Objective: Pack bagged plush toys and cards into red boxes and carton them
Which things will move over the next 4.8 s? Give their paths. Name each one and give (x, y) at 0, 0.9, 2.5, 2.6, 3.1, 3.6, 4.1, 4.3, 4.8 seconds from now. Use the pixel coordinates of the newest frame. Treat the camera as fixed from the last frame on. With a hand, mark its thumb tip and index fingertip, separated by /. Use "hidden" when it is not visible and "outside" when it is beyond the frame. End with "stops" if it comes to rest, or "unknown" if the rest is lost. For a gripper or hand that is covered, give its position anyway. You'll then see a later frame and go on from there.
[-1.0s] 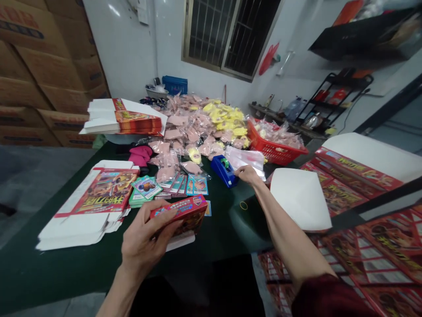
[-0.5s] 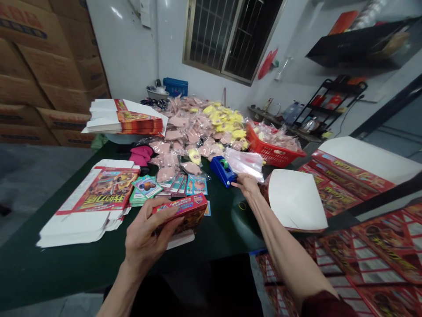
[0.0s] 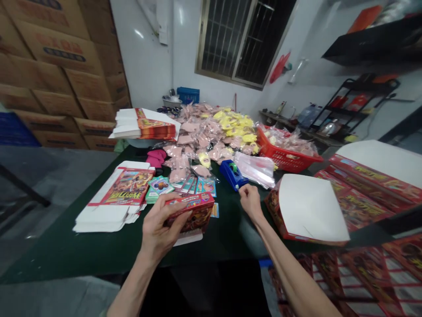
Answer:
red printed toy box: (191, 214) (192, 213) (165, 218) (171, 218) (201, 224) (186, 221) (152, 213) (151, 219) (152, 217)
bagged pink plush toy: hidden hidden hidden (219, 156) (222, 171) (188, 184) hidden hidden hidden
orange picture card: (215, 210) (215, 210) (215, 210) (215, 210) (215, 210) (215, 210) (206, 217) (206, 245) hidden
left hand: (186, 211)/(186, 205) (188, 215)/(193, 201) (165, 221)/(156, 212) (171, 217)/(163, 208) (203, 220)/(196, 208) (186, 220)/(176, 212) (157, 224)/(144, 218) (154, 228)/(142, 222) (153, 226)/(143, 220)

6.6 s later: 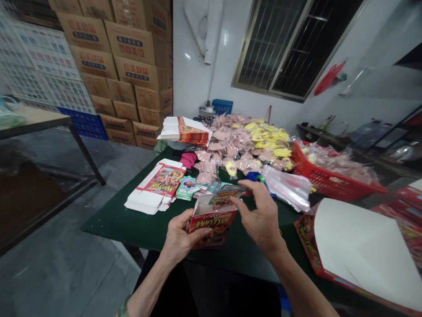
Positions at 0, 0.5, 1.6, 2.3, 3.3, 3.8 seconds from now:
orange picture card: (224, 198) (214, 202) hidden hidden hidden hidden
left hand: (212, 228)/(208, 216) (210, 222)/(197, 196) (211, 227)/(203, 205) (196, 204)/(190, 190) (203, 208)/(202, 211) (215, 226)/(210, 210)
right hand: (236, 194)/(237, 186) (227, 213)/(226, 197) (224, 220)/(226, 206) (235, 214)/(231, 209) (231, 217)/(223, 209) (225, 228)/(224, 213)

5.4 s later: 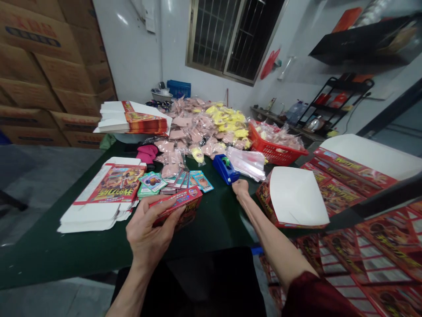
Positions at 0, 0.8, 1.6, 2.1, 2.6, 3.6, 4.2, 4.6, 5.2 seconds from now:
red printed toy box: (179, 210) (183, 205) (273, 189) (307, 183) (299, 185) hidden (297, 187) stops
red printed toy box: (113, 185) (113, 185) (113, 185) (113, 185) (113, 185) (111, 194) (162, 184) (195, 201) (201, 200)
red display carton with white interior: (295, 197) (295, 197) (314, 196) (291, 199) (300, 201) hidden (296, 201) stops
right hand: (235, 173)/(236, 173) (184, 203)/(189, 219) (292, 222)/(294, 204) (280, 222)/(278, 224) (290, 226)/(295, 210) (112, 175)/(117, 168) (130, 181)/(141, 191) (216, 183)/(226, 174) (221, 184)/(212, 181)

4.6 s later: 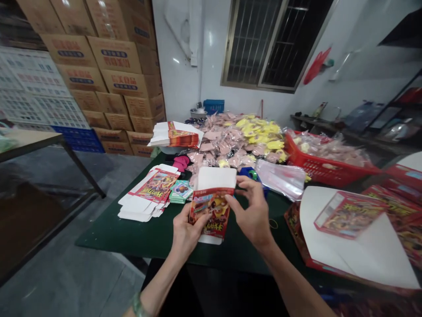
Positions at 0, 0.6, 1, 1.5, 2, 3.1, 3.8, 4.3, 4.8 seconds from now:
red printed toy box: (212, 210) (216, 211) (217, 219) (219, 220) (220, 225) (218, 222) (219, 221) (220, 219) (222, 217)
left hand: (209, 211)/(203, 202) (208, 196)/(200, 181) (202, 202)/(206, 200) (205, 208)/(208, 212) (215, 212)/(216, 213) (215, 217)/(213, 207) (214, 217)/(212, 206) (216, 212)/(209, 199) (219, 219)/(228, 208)
right hand: (232, 195)/(242, 187) (238, 197)/(229, 192) (241, 210)/(239, 207) (243, 213)/(237, 210) (240, 220)/(236, 217) (265, 181)/(267, 181) (259, 186)/(258, 187) (257, 201)/(254, 207) (224, 210)/(229, 229)

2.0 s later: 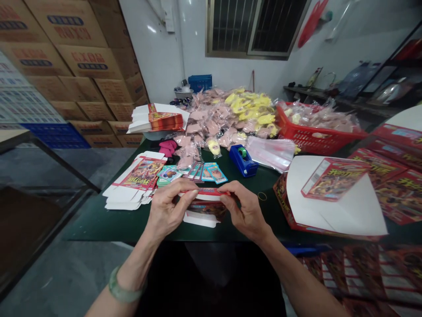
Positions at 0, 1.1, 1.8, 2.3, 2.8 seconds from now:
red printed toy box: (206, 204) (200, 197) stops
left hand: (195, 192)/(197, 193) (199, 197)/(195, 187) (198, 197)/(194, 187) (200, 192)/(191, 180) (202, 199)/(209, 187)
right hand: (222, 197)/(218, 194) (253, 156)/(255, 157) (248, 163)/(247, 164) (243, 177)/(240, 183) (206, 189)/(212, 207)

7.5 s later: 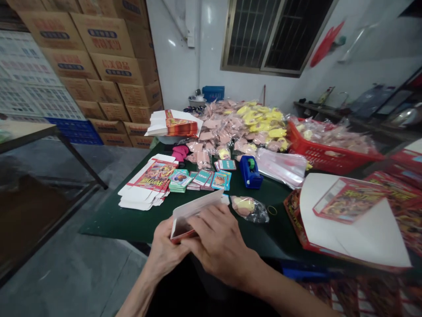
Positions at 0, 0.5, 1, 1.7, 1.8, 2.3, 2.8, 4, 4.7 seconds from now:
red printed toy box: (194, 222) (164, 211) (155, 215) (154, 214) (153, 214) (153, 215) (159, 215) (193, 223) (195, 210)
bagged yellow plush toy: (248, 209) (248, 209) (245, 208) (229, 211) (229, 211) (229, 211) (229, 211) (229, 211) hidden
blue picture card: (217, 205) (217, 205) (216, 214) (206, 233) stops
blue picture card: (221, 180) (222, 180) (220, 217) (214, 239) stops
left hand: (196, 234)/(193, 234) (169, 215)/(160, 210) (163, 216)/(155, 212) (160, 216)/(151, 212) (159, 216)/(151, 212) (157, 218)/(148, 212) (163, 217)/(156, 212) (197, 219)/(174, 194) (179, 192)/(172, 182)
right hand: (181, 237)/(187, 229) (228, 187)/(225, 182) (212, 258)/(216, 223) (218, 184)/(211, 184) (209, 174)/(211, 171) (199, 183)/(206, 184) (197, 188)/(200, 190) (214, 205)/(224, 182) (220, 196)/(216, 192)

